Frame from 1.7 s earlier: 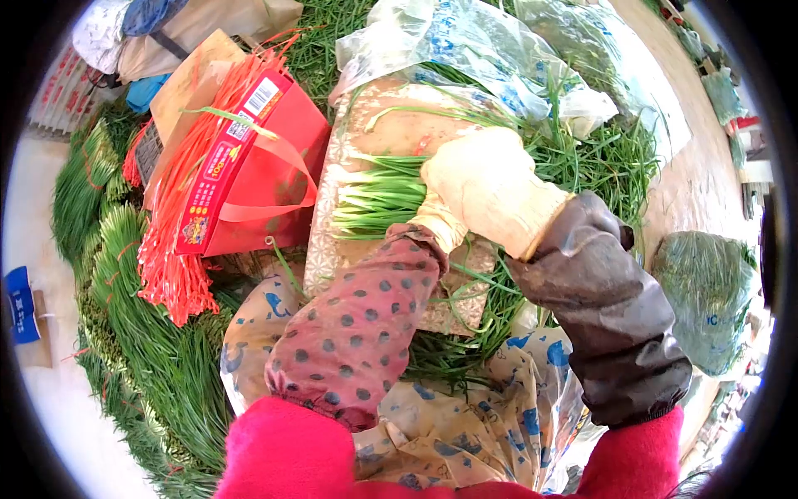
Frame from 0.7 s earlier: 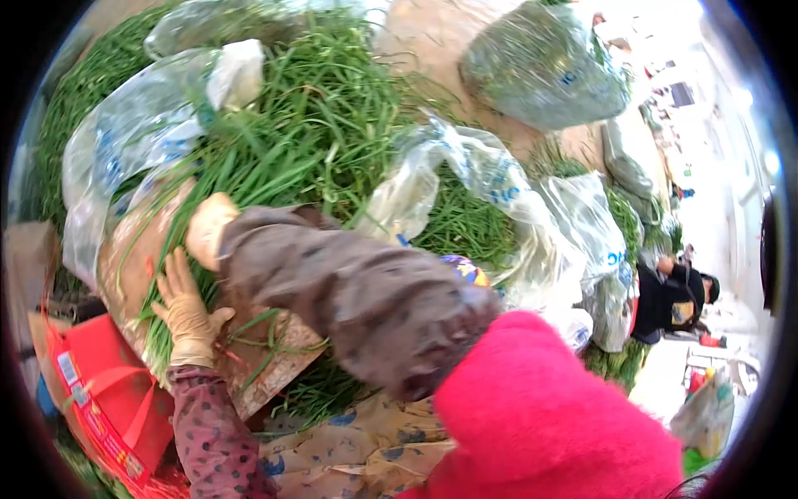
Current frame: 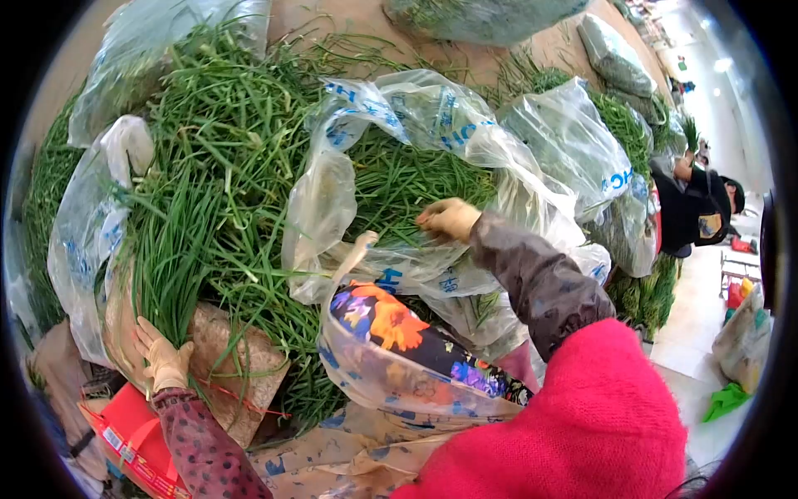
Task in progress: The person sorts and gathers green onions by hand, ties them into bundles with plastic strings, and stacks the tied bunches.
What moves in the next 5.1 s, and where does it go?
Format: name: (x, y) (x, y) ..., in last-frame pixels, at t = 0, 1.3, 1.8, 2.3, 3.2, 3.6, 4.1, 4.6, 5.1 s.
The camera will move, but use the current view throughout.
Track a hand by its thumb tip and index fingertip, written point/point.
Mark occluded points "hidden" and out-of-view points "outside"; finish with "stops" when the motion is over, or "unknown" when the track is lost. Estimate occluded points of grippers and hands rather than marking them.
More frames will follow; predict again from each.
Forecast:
bunch of green onions: hidden hidden hidden (445, 187) (494, 285) (579, 243) hidden (185, 487) (186, 483)
clear plastic bag with blue print, holding greens: (418, 187) (379, 163) (381, 153) (419, 210) stops
left hand: (186, 348)/(137, 313) (267, 113)/(276, 69) (309, 159)/(313, 109) (433, 158)/(429, 184) (530, 290)/(515, 282) (640, 338)/(570, 254) outside outside/(181, 476) outside
right hand: (422, 224)/(417, 222) (394, 108)/(389, 83) (408, 122)/(391, 94) (395, 157)/(396, 170) (474, 268)/(466, 258) (565, 324)/(563, 134) unknown

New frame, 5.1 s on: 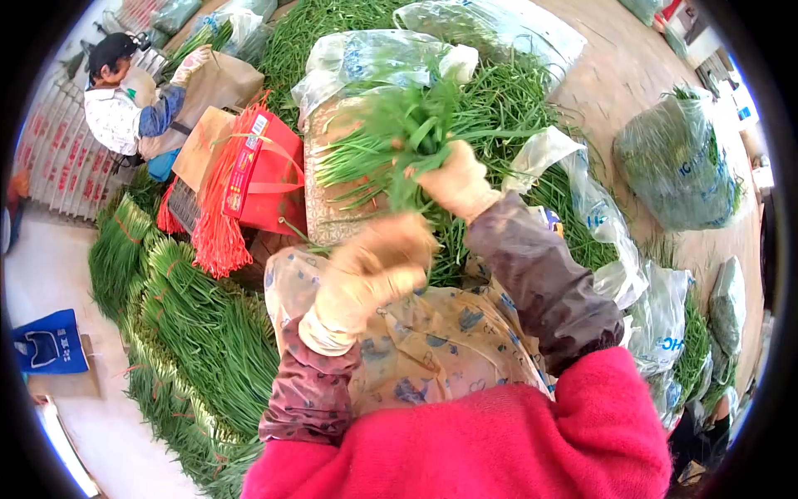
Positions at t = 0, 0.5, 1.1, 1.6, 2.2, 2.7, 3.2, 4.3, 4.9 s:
bunch of green onions: (418, 143) (482, 258) (378, 253) (398, 277) (394, 311) (363, 323) (365, 320) (366, 330) (369, 328)
left hand: (420, 277)/(412, 220) (364, 258)/(444, 215) (391, 292)/(408, 259) (407, 348)/(410, 301) (382, 377)/(396, 343) (366, 385)/(355, 320) (372, 384)/(340, 304) (356, 402)/(362, 365) (363, 398)/(358, 351)
right hand: (410, 151)/(412, 140) (468, 259)/(448, 229) (419, 326)/(397, 274) (432, 224)/(442, 189) (466, 197)/(464, 191) (399, 253)/(408, 235) (416, 274)/(430, 247) (452, 240)/(444, 233) (431, 259)/(437, 249)

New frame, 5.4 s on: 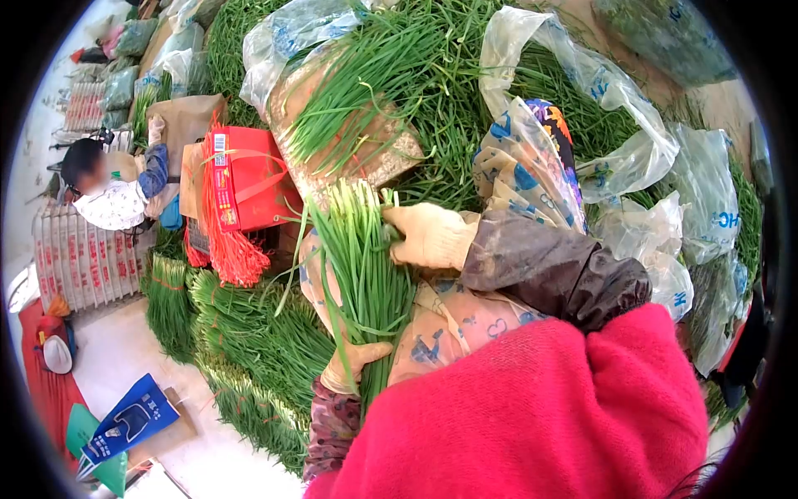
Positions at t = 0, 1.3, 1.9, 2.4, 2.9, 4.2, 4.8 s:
bunch of green onions: (368, 281) (371, 291) (375, 288) (372, 287) (375, 287) (374, 285) (343, 287)
left hand: (389, 349)/(377, 304) (386, 370)/(378, 317) (385, 367)/(388, 328) (383, 360)/(388, 322) (390, 366)/(394, 326) (389, 355)/(371, 295) (358, 357)/(377, 330)
right hand: (398, 252)/(395, 222) (453, 147)/(456, 137) (413, 209)/(402, 186) (408, 206)/(402, 194) (415, 215)/(419, 203) (372, 242)/(390, 233) (439, 223)/(427, 197)

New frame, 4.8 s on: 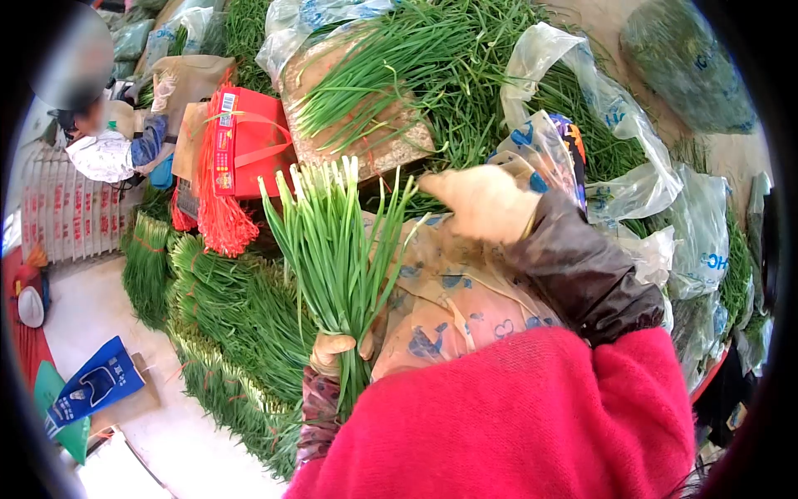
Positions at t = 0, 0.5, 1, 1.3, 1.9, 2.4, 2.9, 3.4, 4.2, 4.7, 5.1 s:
bunch of green onions: (339, 268) (330, 274) (326, 276) (328, 278) (346, 278) (340, 277) (339, 282) (364, 282) (386, 281) (374, 271) (304, 259)
left hand: (347, 343)/(368, 317) (343, 349)/(363, 322) (342, 353)/(361, 327) (343, 356)/(364, 325) (356, 360)/(375, 313) (352, 360)/(373, 318) (356, 366)/(376, 320) (376, 352)/(364, 275) (383, 335)/(363, 267) (375, 358)/(373, 306) (334, 343)/(308, 288)
right hand: (449, 217)/(440, 189) (466, 132)/(458, 134) (431, 209)/(427, 203) (458, 155)/(464, 139) (445, 160)/(439, 163) (426, 206)/(413, 197) (438, 175)/(437, 179) (436, 126)/(422, 79) (335, 170)/(335, 169) (499, 15)/(481, 23) (389, 202)/(400, 221)

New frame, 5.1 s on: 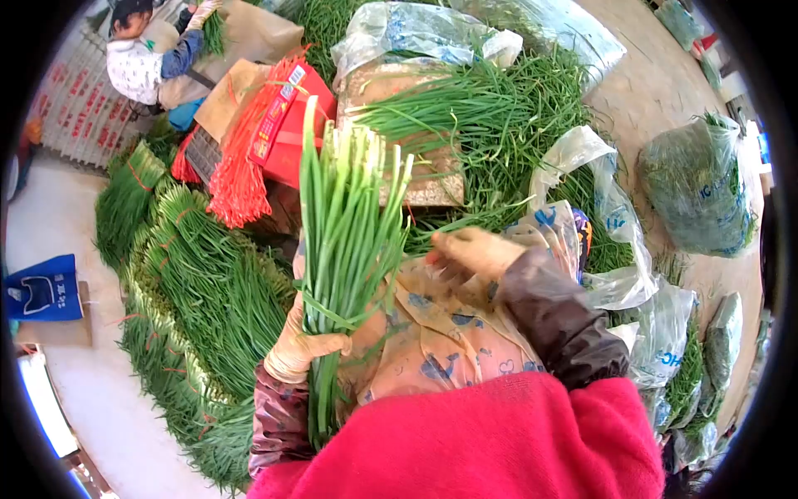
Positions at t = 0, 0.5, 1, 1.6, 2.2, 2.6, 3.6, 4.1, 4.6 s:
bunch of green onions: (343, 256) (431, 284) (441, 291) (428, 288) (416, 291) (405, 289) (421, 290) (441, 293) (427, 290)
left hand: (347, 347)/(334, 285) (382, 347)/(393, 292) (403, 342)/(396, 247) (406, 308)/(403, 291) (377, 300)/(377, 281) (371, 297)/(368, 278) (409, 305)/(399, 281) (418, 322)/(412, 295) (397, 310)/(397, 295)
right hand: (438, 233)/(433, 254) (460, 193)/(406, 202) (459, 202)/(412, 211) (493, 275)/(504, 253) (560, 194)/(562, 177) (467, 263)/(474, 249) (436, 233)/(437, 228) (512, 171)/(505, 168) (587, 155)/(582, 157)

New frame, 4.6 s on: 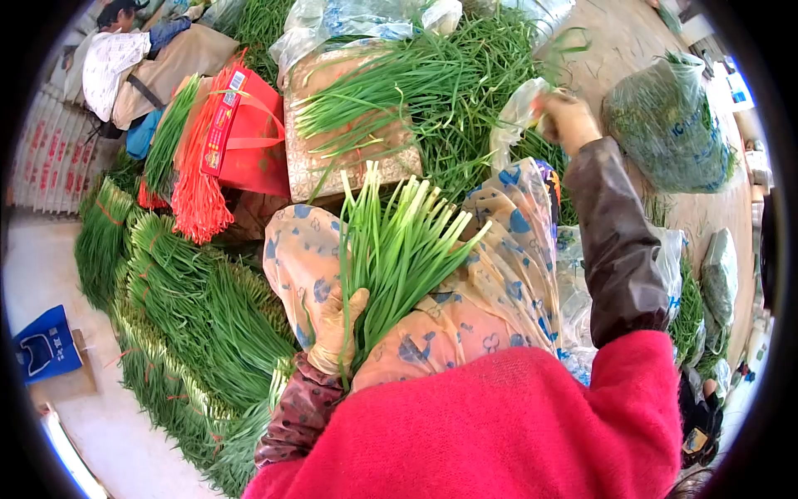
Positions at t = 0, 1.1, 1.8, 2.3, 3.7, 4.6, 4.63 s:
bunch of green onions: (393, 268) (385, 268) (399, 268) (399, 282) (403, 249) (263, 219) (275, 191)
left hand: (366, 294)/(364, 279) (367, 316)/(361, 278) (393, 334)/(398, 288) (389, 328)/(403, 276) (358, 221)/(417, 165) (250, 233)/(206, 162) (265, 221)/(222, 153)
right hand: (541, 103)/(537, 106) (474, 116)/(466, 117) (448, 205)/(402, 144) (410, 216)/(393, 196) (340, 159)/(304, 132) (315, 269)/(306, 187) (327, 245)/(326, 169)

